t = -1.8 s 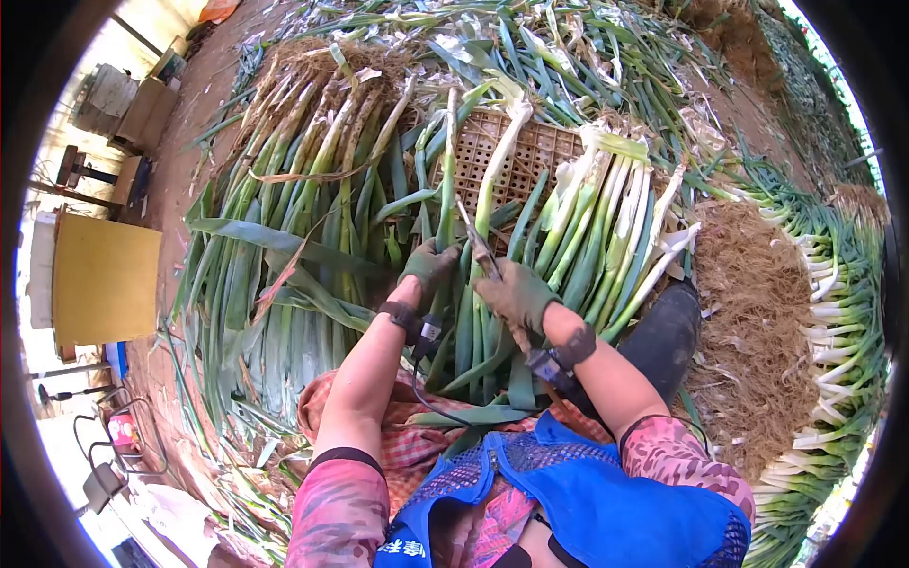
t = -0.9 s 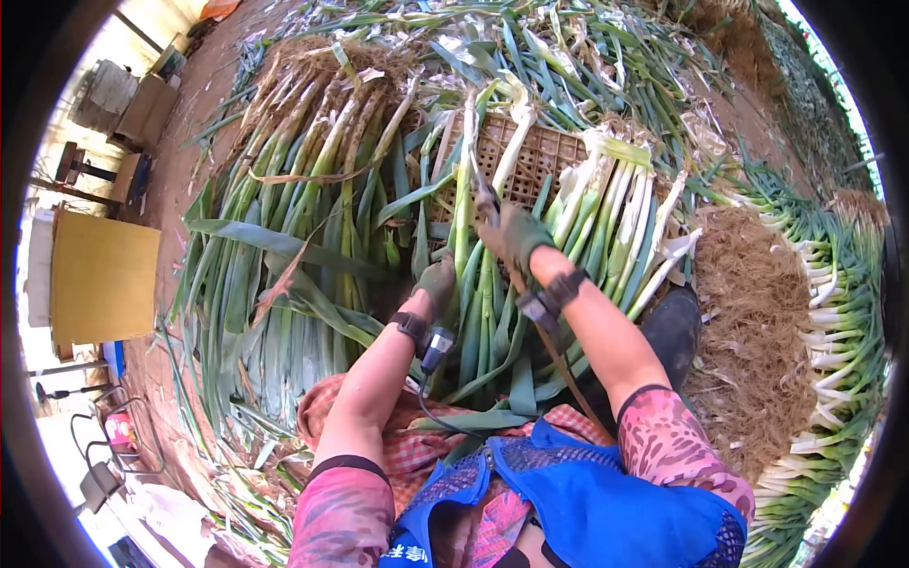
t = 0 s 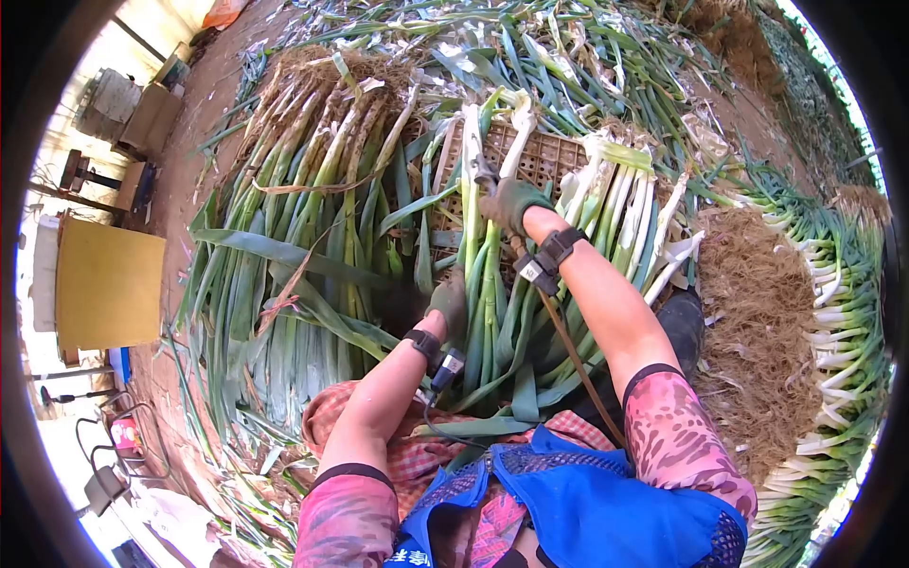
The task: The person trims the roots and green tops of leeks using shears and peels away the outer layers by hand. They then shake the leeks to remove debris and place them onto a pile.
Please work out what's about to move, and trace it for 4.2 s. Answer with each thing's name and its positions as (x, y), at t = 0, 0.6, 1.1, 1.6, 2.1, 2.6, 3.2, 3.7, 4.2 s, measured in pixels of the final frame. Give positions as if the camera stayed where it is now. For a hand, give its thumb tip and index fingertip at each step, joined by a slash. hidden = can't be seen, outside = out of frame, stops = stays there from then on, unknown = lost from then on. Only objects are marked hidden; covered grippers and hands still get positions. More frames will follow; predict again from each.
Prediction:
metal hand tool with hose: (486, 175) (588, 214) (499, 270) (471, 280) (469, 237) (477, 227) (475, 178) (488, 184) (538, 243)
green and white leek: (470, 199) (564, 234) (528, 219) (528, 219) (528, 219) (528, 219) hidden hidden hidden
leek with curved white stem: (493, 227) (551, 222) (515, 212) stops
pair of leeks: hidden hidden (418, 194) (442, 197) (440, 202) (453, 212) (454, 212) (479, 213) (518, 234)
small bunch of leeks: hidden hidden (380, 189) (380, 189) (380, 189) (380, 189) (380, 189) (380, 189) (418, 178)
left hand: (459, 267)/(462, 283) (517, 263)/(509, 249) (423, 250)/(407, 243) (429, 235)/(424, 253) (423, 233)/(421, 257) (458, 267)/(447, 274) (458, 271)/(450, 268) (486, 275)/(477, 267) (394, 252)/(380, 241)
right hand: (483, 204)/(501, 205) (581, 241)/(597, 237) (500, 301)/(519, 290) (470, 314)/(485, 305) (466, 268)/(483, 262) (474, 254)/(488, 253) (468, 192)/(485, 194) (500, 216)/(513, 206) (532, 272)/(547, 263)

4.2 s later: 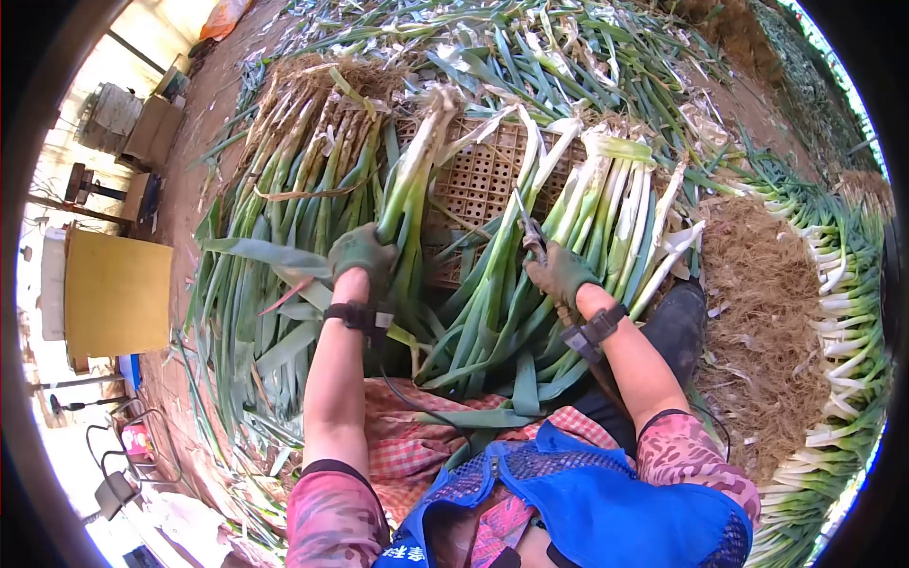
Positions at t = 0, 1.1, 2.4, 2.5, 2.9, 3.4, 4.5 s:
metal hand tool with hose: (533, 237) (469, 274) (497, 225) (504, 211) (497, 171) (526, 166) (490, 258)
small bunch of leeks: (409, 177) (445, 193) (450, 193) (457, 196) (464, 198) (523, 212) (537, 201)
slender leek with loose leaf: (385, 166) (385, 166) (385, 166) (385, 166) (385, 166) (385, 166) (403, 173)
left hand: (391, 251)/(377, 241) (418, 227)/(417, 239) (441, 265)/(413, 273) (445, 270)/(416, 279) (456, 283)/(428, 280) (522, 271)/(495, 263) (392, 233)/(380, 227)
right hand: (528, 266)/(543, 257) (466, 304)/(483, 296) (491, 250)/(506, 249) (495, 239)/(510, 243) (490, 193)/(508, 197) (512, 196)/(537, 195) (484, 284)/(499, 284)

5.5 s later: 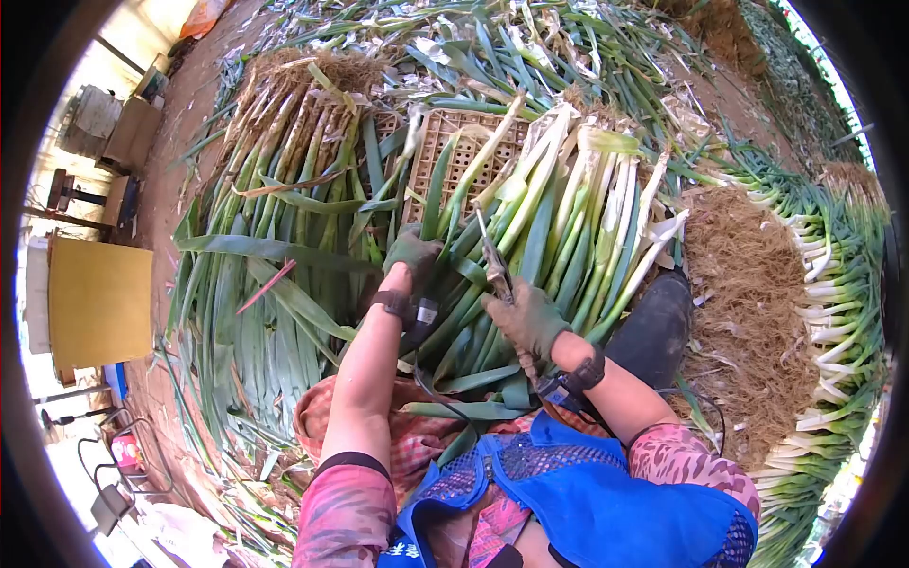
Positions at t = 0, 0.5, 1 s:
metal hand tool with hose: (496, 270) (464, 284) (465, 241)
slender leek with loose leaf: (466, 182) (447, 174) (450, 174)
right hand: (484, 305)/(500, 299) (463, 318)/(481, 304) (459, 262)/(476, 262)

